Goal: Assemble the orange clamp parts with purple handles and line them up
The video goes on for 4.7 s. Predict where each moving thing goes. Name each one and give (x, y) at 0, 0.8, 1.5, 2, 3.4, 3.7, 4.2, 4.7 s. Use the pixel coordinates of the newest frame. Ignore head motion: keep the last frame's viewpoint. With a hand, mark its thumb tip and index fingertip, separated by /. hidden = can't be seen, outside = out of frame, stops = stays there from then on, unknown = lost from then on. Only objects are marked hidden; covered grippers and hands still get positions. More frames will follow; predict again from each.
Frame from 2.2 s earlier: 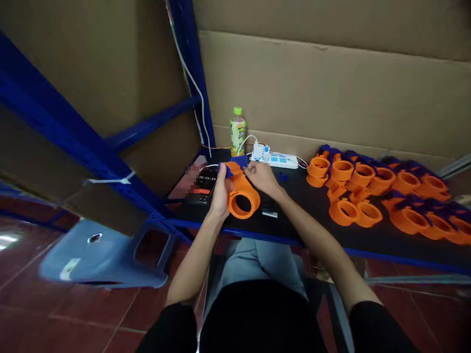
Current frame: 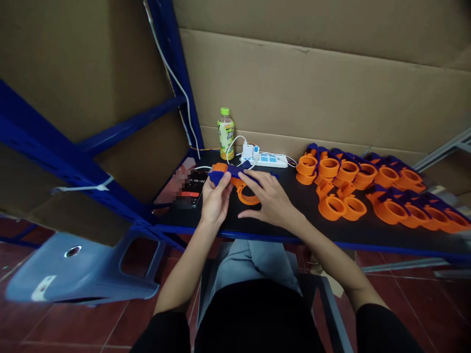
orange clamp body: (245, 189) (384, 203) (374, 202) hidden (368, 207) stops
orange clamp body: (353, 205) (353, 205) (353, 205) (364, 204) (236, 202) (236, 203) (237, 210) (241, 213)
long purple handle: (240, 174) (375, 186) (369, 190) hidden (366, 191) stops
thin metal blade: hidden hidden hidden hidden (261, 208) (261, 213) (272, 186) (274, 186)
left hand: (232, 174)/(226, 173) (244, 180)/(243, 175) (248, 185)/(246, 178) (248, 182)/(249, 179) (239, 174)/(239, 181) (240, 174)/(242, 180) (248, 182)/(249, 188) (251, 184)/(254, 188)
right hand: (240, 207)/(238, 176) (378, 198)/(391, 188) (360, 198)/(360, 193) (369, 197)/(370, 197) (269, 212)/(269, 214) (266, 217)/(268, 217) (274, 189)/(276, 192) (275, 186)/(278, 189)

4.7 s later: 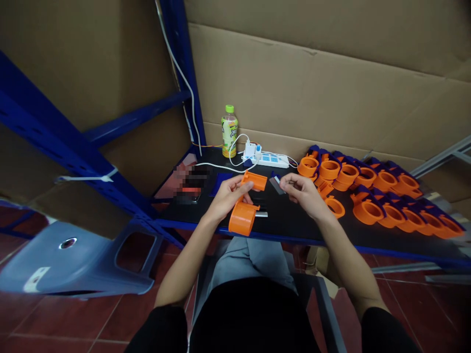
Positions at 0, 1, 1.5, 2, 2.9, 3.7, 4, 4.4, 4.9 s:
orange clamp body: (244, 210) (243, 213) (244, 211) (235, 200) (241, 203) (239, 205) (239, 205) (243, 204) (243, 206)
thin metal blade: (277, 185) (272, 184) (258, 177) (237, 165) (243, 170) hidden hidden hidden hidden
small black roller: hidden hidden hidden hidden (261, 168) (239, 171) (239, 171) (241, 172) hidden
small purple clip: (276, 176) (276, 176) (276, 176) (276, 176) (276, 176) (276, 176) (276, 175) (261, 165) (248, 173)
left hand: (255, 182)/(256, 186) (261, 191)/(262, 192) (257, 185)/(256, 187) (239, 170)/(240, 177) (247, 176)/(243, 179) (241, 172)/(237, 177) (240, 171)/(240, 174) (243, 172)/(239, 175) (240, 171)/(239, 179)
right hand: (278, 185)/(280, 188) (275, 188)/(278, 192) (261, 171)/(261, 178) (264, 177)/(261, 173) (263, 174)/(260, 169) (278, 168)/(274, 164) (272, 178)/(275, 176) (257, 168)/(257, 160) (253, 182)/(245, 166)

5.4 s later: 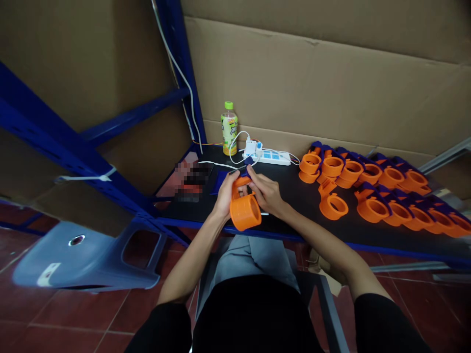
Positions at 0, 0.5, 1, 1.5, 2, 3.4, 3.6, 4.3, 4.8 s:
orange clamp body: (244, 206) (262, 202) (229, 201) (242, 193) (243, 191) (245, 193) (249, 192) (365, 202) (356, 204)
long purple handle: (219, 180) (219, 180) (233, 171) (245, 163) (245, 169) (253, 182) (253, 177) (361, 184) (351, 189)
small purple clip: (245, 173) (250, 170) (215, 172) (223, 172) (226, 172) (233, 177) (230, 175) (349, 189) (347, 190)
left hand: (241, 170)/(240, 180) (248, 171)/(256, 178) (209, 154)/(229, 168) (218, 158)/(233, 165) (224, 161)/(228, 164) (246, 180)/(237, 160) (242, 174)/(231, 162) (250, 176)/(251, 171) (250, 178)/(252, 175)
right hand: (252, 186)/(244, 167) (257, 179)/(251, 169) (225, 182)/(235, 186) (247, 165)/(243, 164) (244, 177)/(242, 168) (249, 176)/(247, 172) (251, 175)/(245, 167) (360, 201)/(378, 192) (349, 200)/(361, 194)

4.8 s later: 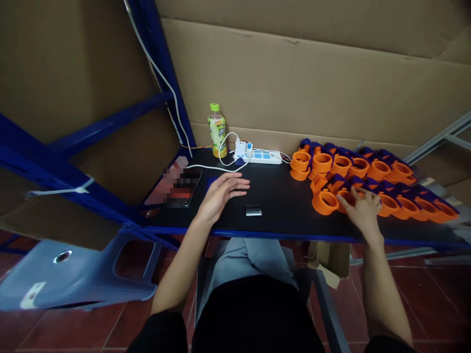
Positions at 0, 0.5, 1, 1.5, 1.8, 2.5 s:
orange clamp body: (324, 199) (318, 204) (228, 214) (229, 207) (218, 203) (203, 204)
small black roller: hidden hidden (263, 195) (255, 188) (253, 200) hidden
left hand: (239, 179)/(241, 176) (241, 181)/(247, 180) (233, 175)/(240, 175) (221, 166)/(229, 175) (206, 165)/(217, 170) (198, 174)/(202, 161)
right hand: (339, 194)/(351, 187) (324, 197)/(321, 195) (259, 201)/(257, 193) (255, 193)/(253, 189) (253, 203)/(251, 200) (231, 193)/(216, 191)

